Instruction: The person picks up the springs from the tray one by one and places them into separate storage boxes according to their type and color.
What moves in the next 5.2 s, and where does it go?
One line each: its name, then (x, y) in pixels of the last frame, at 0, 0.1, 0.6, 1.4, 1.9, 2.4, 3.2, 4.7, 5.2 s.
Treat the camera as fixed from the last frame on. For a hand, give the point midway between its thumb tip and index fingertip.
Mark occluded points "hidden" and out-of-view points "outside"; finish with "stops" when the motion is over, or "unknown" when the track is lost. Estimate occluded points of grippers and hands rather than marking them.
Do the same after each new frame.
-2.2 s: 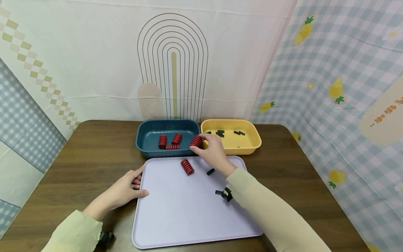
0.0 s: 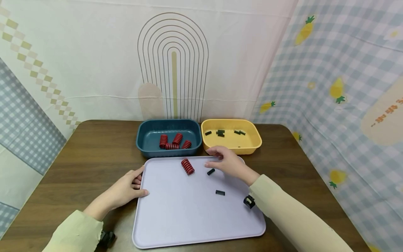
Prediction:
small dark green spring: (211, 172) (211, 172) (211, 172) (212, 175) (212, 175) (213, 173) (228, 149) (236, 138) hidden
right hand: (207, 158) (208, 161) (213, 171) (213, 175) (214, 176) (215, 174) (230, 152) (238, 140) (238, 135)

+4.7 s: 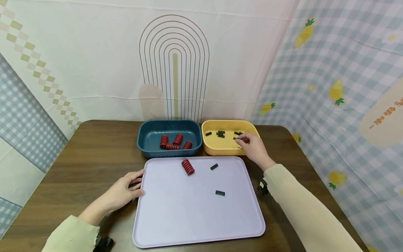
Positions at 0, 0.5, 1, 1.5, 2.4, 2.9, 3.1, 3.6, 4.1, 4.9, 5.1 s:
small dark green spring: (220, 193) (220, 193) (220, 193) (220, 193) (220, 193) (219, 192) (218, 191) (221, 177) (227, 149) (234, 138) (234, 138)
right hand: (238, 140) (238, 136) (233, 140) (227, 154) (221, 191) (222, 192) (221, 192) (224, 179) (230, 152) (236, 141) (236, 141)

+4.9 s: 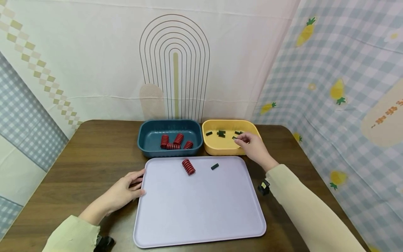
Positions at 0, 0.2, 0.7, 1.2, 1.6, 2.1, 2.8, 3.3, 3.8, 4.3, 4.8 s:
right hand: (237, 141) (237, 140) (237, 141) (236, 141) (237, 140) (228, 136) (200, 155) (190, 166) (188, 166) (188, 168) (189, 163)

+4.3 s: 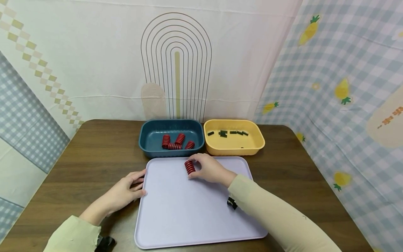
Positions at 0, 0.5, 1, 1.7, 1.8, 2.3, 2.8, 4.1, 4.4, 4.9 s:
large red coil spring: (190, 167) (191, 162) (195, 147) (191, 140) (191, 140) (190, 140) (184, 145) stops
right hand: (189, 168) (191, 163) (193, 148) (191, 139) (191, 139) (190, 139) (192, 138) (215, 166) (216, 167) (217, 171)

